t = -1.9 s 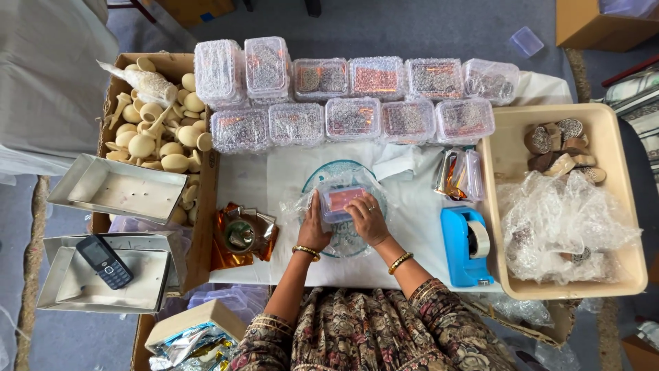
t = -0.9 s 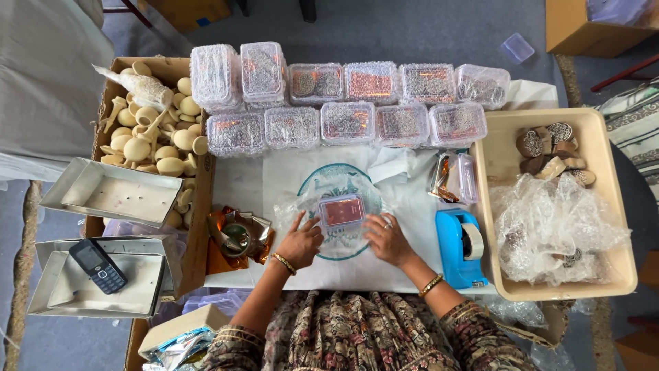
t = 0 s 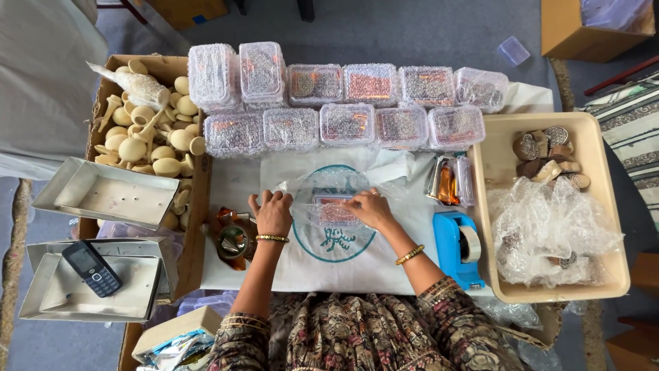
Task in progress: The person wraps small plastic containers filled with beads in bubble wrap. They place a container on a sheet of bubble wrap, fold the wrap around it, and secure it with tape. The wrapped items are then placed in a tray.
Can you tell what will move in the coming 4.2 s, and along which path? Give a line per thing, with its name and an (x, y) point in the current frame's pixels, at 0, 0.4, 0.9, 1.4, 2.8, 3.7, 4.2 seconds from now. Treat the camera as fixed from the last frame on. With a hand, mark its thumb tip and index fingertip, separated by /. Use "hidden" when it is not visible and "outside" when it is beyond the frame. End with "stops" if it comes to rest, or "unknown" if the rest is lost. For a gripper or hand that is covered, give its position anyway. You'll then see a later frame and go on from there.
left hand: (281, 207)/(288, 204) (331, 199)/(338, 161) (340, 235)/(339, 212) (334, 214)/(330, 198) (318, 221)/(330, 206) (342, 198)/(343, 185) (342, 191)/(342, 190)
right hand: (341, 208)/(353, 208) (351, 206)/(349, 202) (354, 213)/(351, 218) (350, 195)/(355, 194) (353, 210)/(356, 207) (351, 202)/(352, 195) (350, 198)/(353, 194)

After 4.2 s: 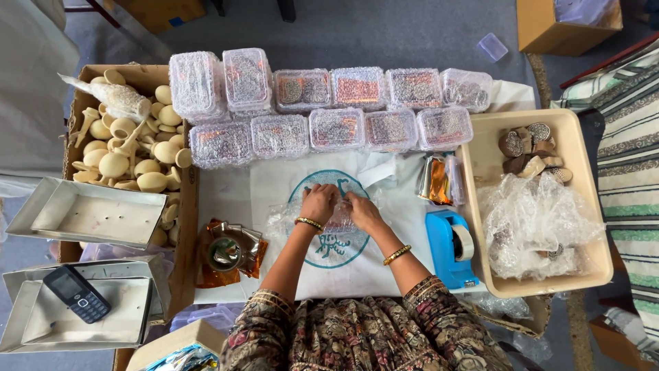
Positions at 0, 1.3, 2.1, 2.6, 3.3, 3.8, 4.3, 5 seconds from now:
left hand: (335, 197)/(335, 196) (326, 203)/(326, 192) (338, 223)/(345, 205) (337, 223)/(345, 204) (337, 225)/(348, 203) (339, 223)/(353, 201) (341, 222)/(355, 201) (365, 211)/(360, 203)
right hand: (343, 203)/(346, 199) (341, 208)/(336, 198) (358, 209)/(365, 189) (370, 233)/(378, 224) (366, 237)/(372, 217) (372, 221)/(380, 213) (403, 209)/(401, 205) (391, 227)/(392, 227)

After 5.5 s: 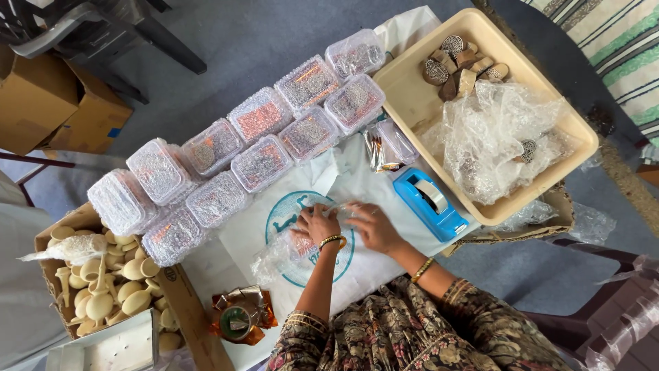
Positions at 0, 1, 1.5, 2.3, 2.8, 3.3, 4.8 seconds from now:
small clear plastic container with orange contents: (310, 236) (315, 237) (315, 237) (310, 244) (311, 241) (313, 240) (306, 249)
clear bubble wrap sheet: (307, 238) (312, 238) (311, 241) (307, 244) (303, 246) (300, 247) (291, 258)
left hand: (335, 213)/(328, 212) (212, 184)/(192, 167) (214, 156)/(199, 150) (340, 259)/(333, 236) (326, 242)/(327, 223) (319, 226)/(306, 211) (320, 253)/(318, 252)
right hand: (361, 227)/(347, 221) (349, 233)/(341, 213) (349, 234)/(342, 215) (348, 223)/(354, 210) (329, 233)/(330, 222) (328, 253)/(314, 232) (329, 244)/(303, 230)

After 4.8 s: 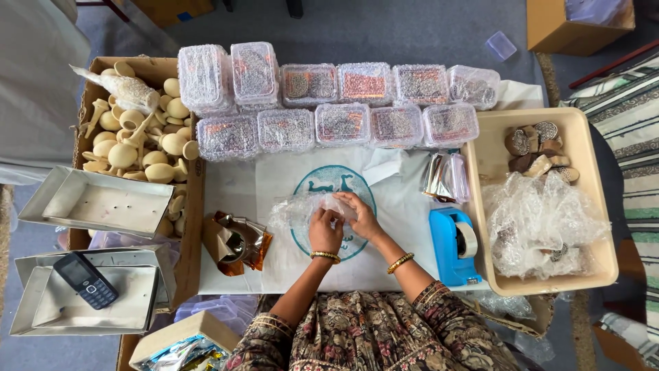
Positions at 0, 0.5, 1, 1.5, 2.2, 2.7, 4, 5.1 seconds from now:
left hand: (340, 221)/(339, 219) (346, 219)/(339, 214) (341, 220)/(336, 212) (339, 214)/(336, 210) (335, 208)/(321, 197) (310, 225)/(308, 216) (298, 223)/(298, 209) (300, 229)/(284, 223)
right hand: (351, 219)/(338, 193) (347, 219)/(335, 195) (345, 220)/(333, 195) (352, 220)/(333, 196) (343, 223)/(329, 194) (339, 215)/(323, 199) (313, 203)/(310, 187) (306, 198)/(314, 195)

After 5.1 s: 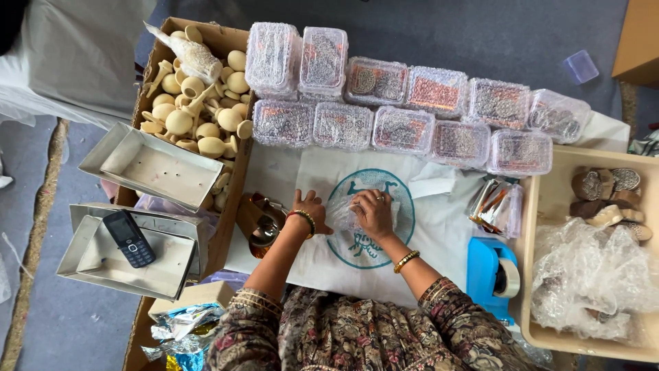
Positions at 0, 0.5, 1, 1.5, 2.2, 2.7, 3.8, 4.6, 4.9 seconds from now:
left hand: (332, 234)/(317, 223) (329, 232)/(331, 217) (315, 233)/(319, 223) (303, 246)/(306, 237) (336, 237)/(339, 216) (341, 229)/(344, 219) (326, 212)/(311, 201) (335, 202)/(337, 202) (337, 209)/(336, 208)
right hand: (347, 206)/(354, 204) (349, 210)/(349, 201) (344, 231)/(343, 226) (342, 233)/(345, 230) (342, 220)/(348, 216) (348, 207)/(350, 206) (349, 218)/(341, 215) (355, 216)/(354, 214) (355, 215)/(352, 216)

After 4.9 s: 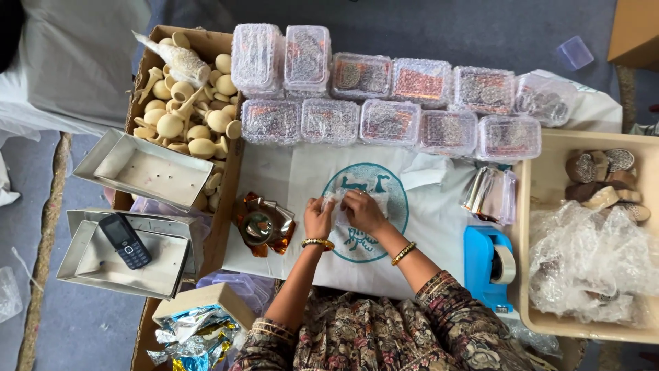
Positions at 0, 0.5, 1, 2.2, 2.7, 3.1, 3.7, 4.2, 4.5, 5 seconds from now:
clear bubble wrap sheet: (354, 205) (351, 206) (359, 208) (350, 205) (362, 209) (364, 208) stops
left hand: (331, 202)/(330, 202) (312, 191)/(308, 193) (333, 194)/(321, 171) (329, 206)/(331, 201) (359, 217)/(355, 192) (378, 215)/(354, 193) (351, 219)/(350, 196) (367, 214)/(370, 205) (366, 210)/(367, 207) (369, 214)/(371, 210)
right hand: (348, 207)/(346, 208) (347, 207)/(336, 198) (346, 208)/(338, 205) (347, 205)/(340, 197) (363, 198)/(356, 181) (381, 191)/(379, 173) (366, 219)/(371, 206) (372, 219)/(378, 203) (368, 226)/(376, 203) (374, 238)/(372, 224)

